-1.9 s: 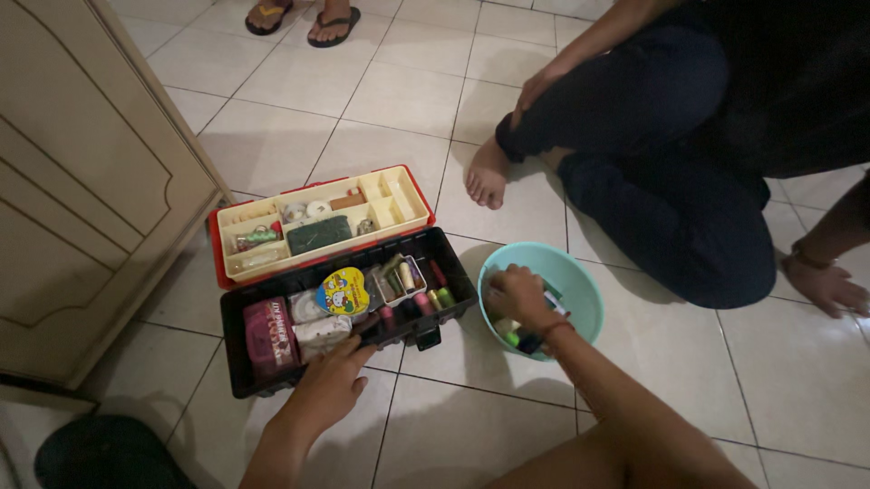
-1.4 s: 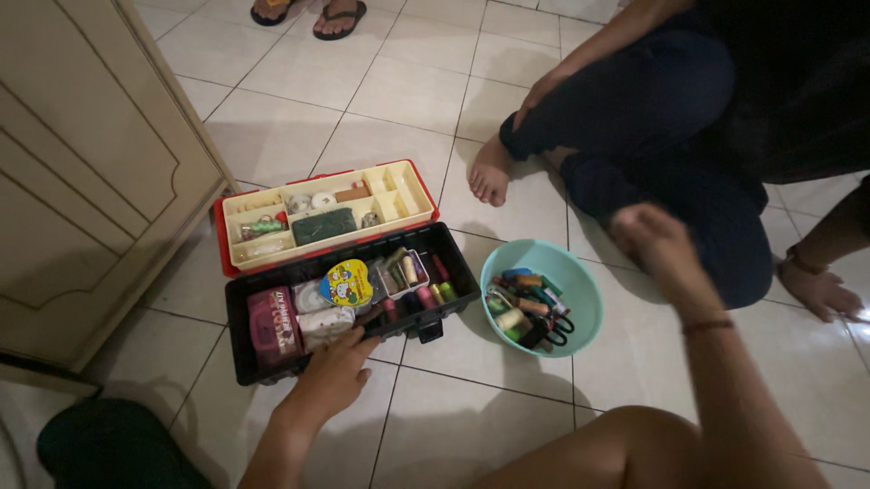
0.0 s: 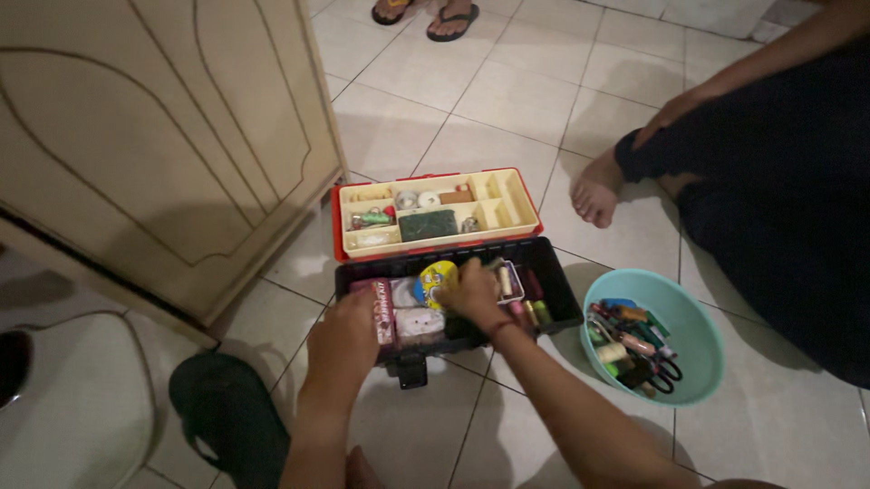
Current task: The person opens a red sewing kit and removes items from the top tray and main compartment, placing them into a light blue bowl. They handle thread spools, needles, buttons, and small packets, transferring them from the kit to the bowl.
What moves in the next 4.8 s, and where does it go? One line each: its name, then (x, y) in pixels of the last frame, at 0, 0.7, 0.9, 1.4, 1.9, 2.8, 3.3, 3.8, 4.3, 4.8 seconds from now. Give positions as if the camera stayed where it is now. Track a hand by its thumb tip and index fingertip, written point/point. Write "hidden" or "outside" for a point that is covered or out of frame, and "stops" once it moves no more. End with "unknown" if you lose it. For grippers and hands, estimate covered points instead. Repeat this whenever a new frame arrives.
white packet: (419, 323) (413, 321) (443, 276) (653, 307) (627, 329) stops
dark brown thread spool: hidden hidden hidden hidden hidden (410, 325) (519, 225) (575, 340) (650, 316) (631, 327)
left hand: (365, 315)/(371, 306) (365, 318)/(367, 302) (369, 319)/(371, 297) (378, 328)/(383, 319) (374, 333)/(379, 318) (385, 328)/(389, 307) (417, 290)/(419, 265) (544, 339)/(544, 306) (430, 320)/(432, 307) (428, 310)/(429, 298)
right hand: (436, 293)/(463, 275) (421, 314)/(417, 304) (454, 262)/(458, 260) (671, 295)/(663, 292) (468, 311)/(457, 305) (414, 341)/(408, 331) (529, 241)/(505, 242) (586, 339)/(565, 335) (648, 318)/(664, 313) (628, 320)/(632, 320)

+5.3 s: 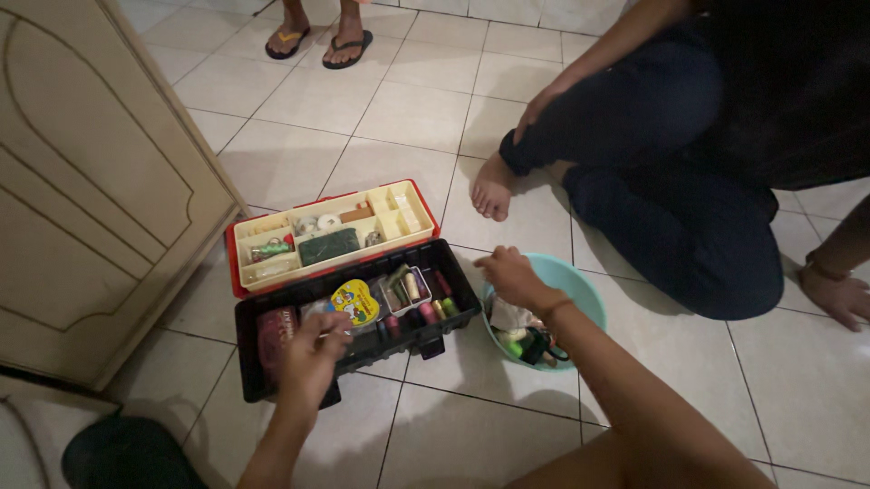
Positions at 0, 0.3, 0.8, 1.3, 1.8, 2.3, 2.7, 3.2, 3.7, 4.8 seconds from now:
dark brown thread spool: (556, 318) (564, 323) (579, 332) stops
yellow needle card: (353, 302) (353, 302) (353, 302) (353, 302) (353, 302) (342, 306) (336, 321) (352, 289) (302, 327) (302, 327)
left hand: (340, 329)/(346, 321) (338, 324)/(346, 314) (334, 325)/(342, 313) (327, 323)/(334, 311) (268, 318)/(272, 306) (232, 314)/(229, 294) (236, 306)/(236, 285) (242, 305)/(245, 284) (249, 304)/(251, 288) (249, 304)/(253, 287)
right hand: (491, 277)/(480, 270) (482, 312)/(480, 298) (492, 309)/(492, 305) (602, 242)/(601, 237) (574, 278)/(575, 271) (356, 311)/(362, 296) (354, 319)/(369, 294) (397, 277)/(403, 266) (390, 298)/(397, 287) (347, 312)/(364, 292)

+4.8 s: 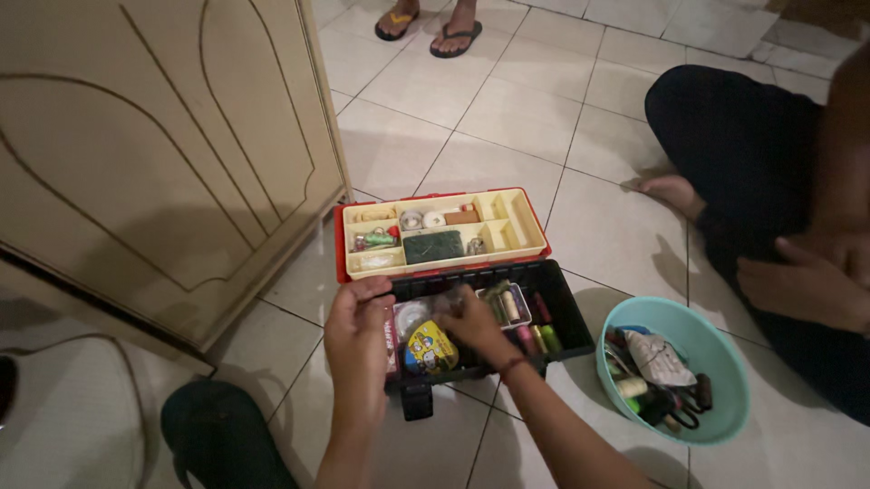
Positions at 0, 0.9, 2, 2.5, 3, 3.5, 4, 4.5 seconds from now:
red and black sewing box: (454, 285) (454, 285) (454, 285) (454, 285) (454, 285) (447, 285) (448, 309) (453, 319)
dark green sponge pad: (432, 246) (433, 245) (434, 298) (427, 372) stops
light green thread spool: (379, 238) (379, 238) (379, 238) (379, 238) (380, 235) (461, 231) (449, 278) (548, 279)
left hand: (379, 303)/(384, 285) (354, 293)/(359, 278) (342, 298)/(344, 280) (332, 299)/(314, 284) (332, 294)/(318, 280) (339, 304)/(329, 284) (471, 398)/(472, 399) (399, 348)/(404, 339)
right hand: (437, 315)/(454, 297) (465, 243)/(468, 244) (471, 288)/(469, 284) (393, 236)/(388, 233) (377, 237)/(387, 231) (457, 246)/(461, 233) (448, 288)/(450, 281) (548, 290)/(551, 277)

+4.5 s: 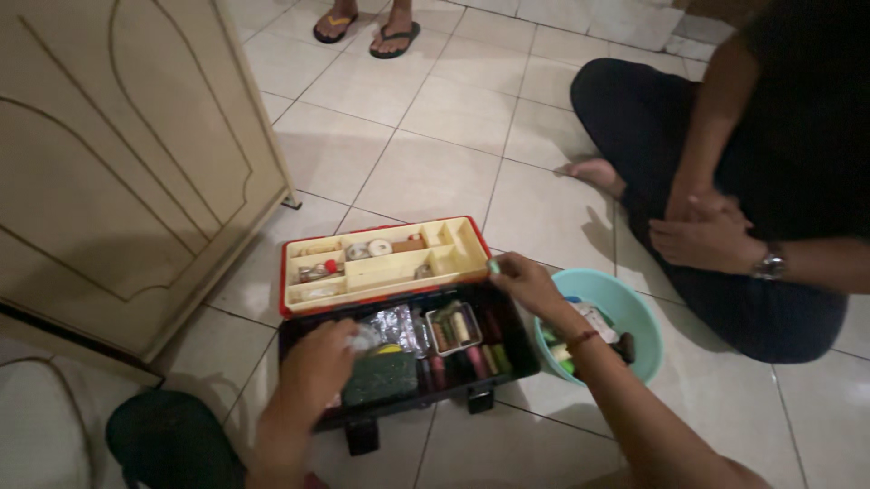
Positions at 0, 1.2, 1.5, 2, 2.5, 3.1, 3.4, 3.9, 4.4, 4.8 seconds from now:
dark green sponge pad: (381, 378) (381, 378) (381, 378) (381, 378) (381, 378) (381, 378) (395, 376) (397, 369) (581, 318) (574, 348)
light green thread spool: (493, 268) (332, 277) stops
pink plastic case: (308, 349) (308, 349) (308, 349) (299, 398) (303, 384) (453, 474) (463, 455) (469, 446) stops
left hand: (352, 348)/(357, 338) (310, 353)/(303, 356) (308, 356)/(304, 355) (306, 350)/(305, 351) (300, 350)/(301, 349) (386, 355)/(383, 343) (385, 361)/(385, 333) (385, 363)/(390, 337) (381, 347)/(386, 335) (379, 365)/(371, 344)
right hand: (495, 277)/(497, 266) (374, 277)/(366, 270) (343, 345)/(347, 338) (318, 381)/(307, 348) (315, 361)/(308, 364) (475, 450)/(467, 443) (484, 460)/(464, 446) (407, 382)/(400, 342) (597, 306)/(606, 304) (486, 329)/(487, 320)

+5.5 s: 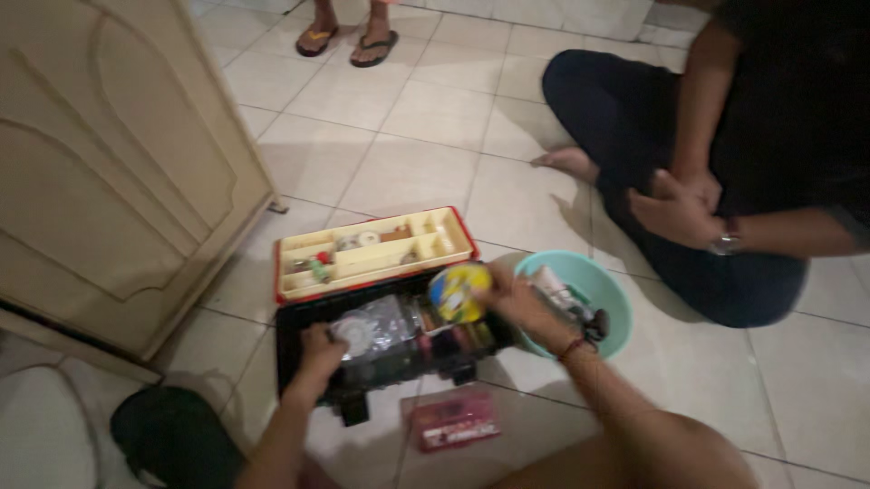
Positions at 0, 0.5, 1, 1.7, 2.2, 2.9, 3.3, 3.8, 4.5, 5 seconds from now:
yellow needle card: (459, 292) (588, 293) (582, 291) (569, 296) (569, 296) (569, 296) (569, 296) (569, 296) hidden hidden
clear bag with round cases: (367, 333) (374, 330) (380, 339) (311, 316) (362, 308) (557, 295) (583, 306) (608, 310) stops
flat gray case: (381, 368) (381, 368) (381, 368) (381, 368) (381, 368) (381, 368) (381, 368) (384, 364) (298, 302) (304, 311)
clear packet of buttons: hidden hidden hidden hidden hidden (374, 330) (374, 330) (374, 330) (384, 349) (366, 339)
left hand: (341, 345)/(337, 337) (357, 334)/(355, 328) (369, 337)/(357, 329) (290, 313)/(290, 311) (338, 301)/(338, 298) (513, 277)/(501, 257) (331, 308)/(333, 308) (366, 367)/(354, 337) (268, 314)/(266, 304) (282, 323)/(275, 308)
right hand: (474, 291)/(475, 274) (604, 291)/(616, 286) (578, 287)/(583, 269) (389, 326)/(410, 310) (400, 295)/(387, 299) (581, 278)/(570, 267) (593, 298)/(604, 275) (435, 322)/(427, 315) (398, 337)/(388, 323) (393, 338)/(380, 333)

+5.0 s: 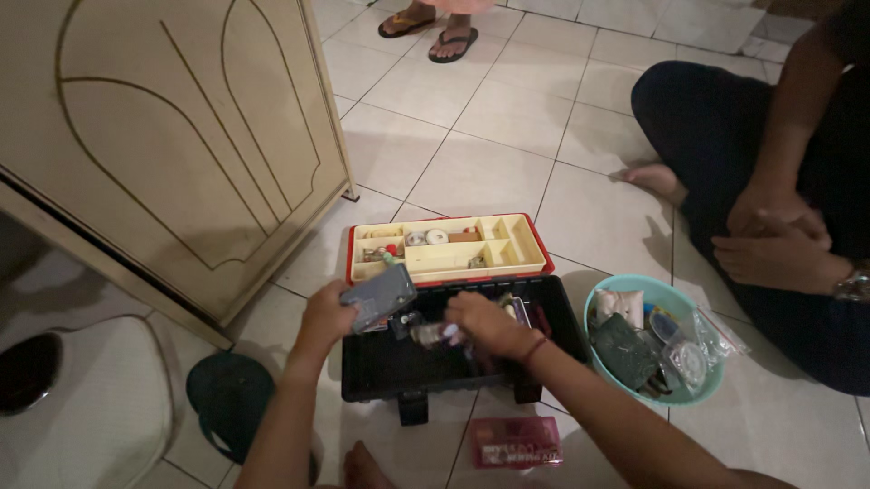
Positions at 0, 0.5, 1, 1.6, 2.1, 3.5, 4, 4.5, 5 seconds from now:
flat gray case: (379, 296) (503, 323) (637, 307) (657, 318) (657, 318) hidden hidden hidden hidden
clear packet of buttons: (435, 333) (527, 303) (652, 317) (646, 321) (646, 321) hidden hidden hidden hidden
bunch of thread spools: (543, 349) (543, 349) (543, 349) (543, 349) (524, 342) (641, 302) (638, 300) (642, 300) (632, 304)
pink thread spool: (489, 351) (489, 351) (489, 351) (489, 351) (483, 344) (482, 351) (472, 348) (461, 337) (589, 274)
left hand: (356, 304)/(350, 288) (493, 322)/(493, 311) (459, 331)/(460, 318) (464, 347)/(472, 334) (475, 352)/(480, 347) (461, 355)/(480, 349) (467, 349)/(458, 348) (455, 347)/(457, 340) (583, 285)/(575, 274)
right hand: (462, 337)/(450, 329) (519, 316)/(521, 301) (645, 314)/(656, 306) (560, 325)/(552, 321) (494, 352)/(528, 326) (632, 325)/(638, 302) (627, 325)/(634, 297) (626, 330)/(640, 284) (624, 338)/(638, 290)

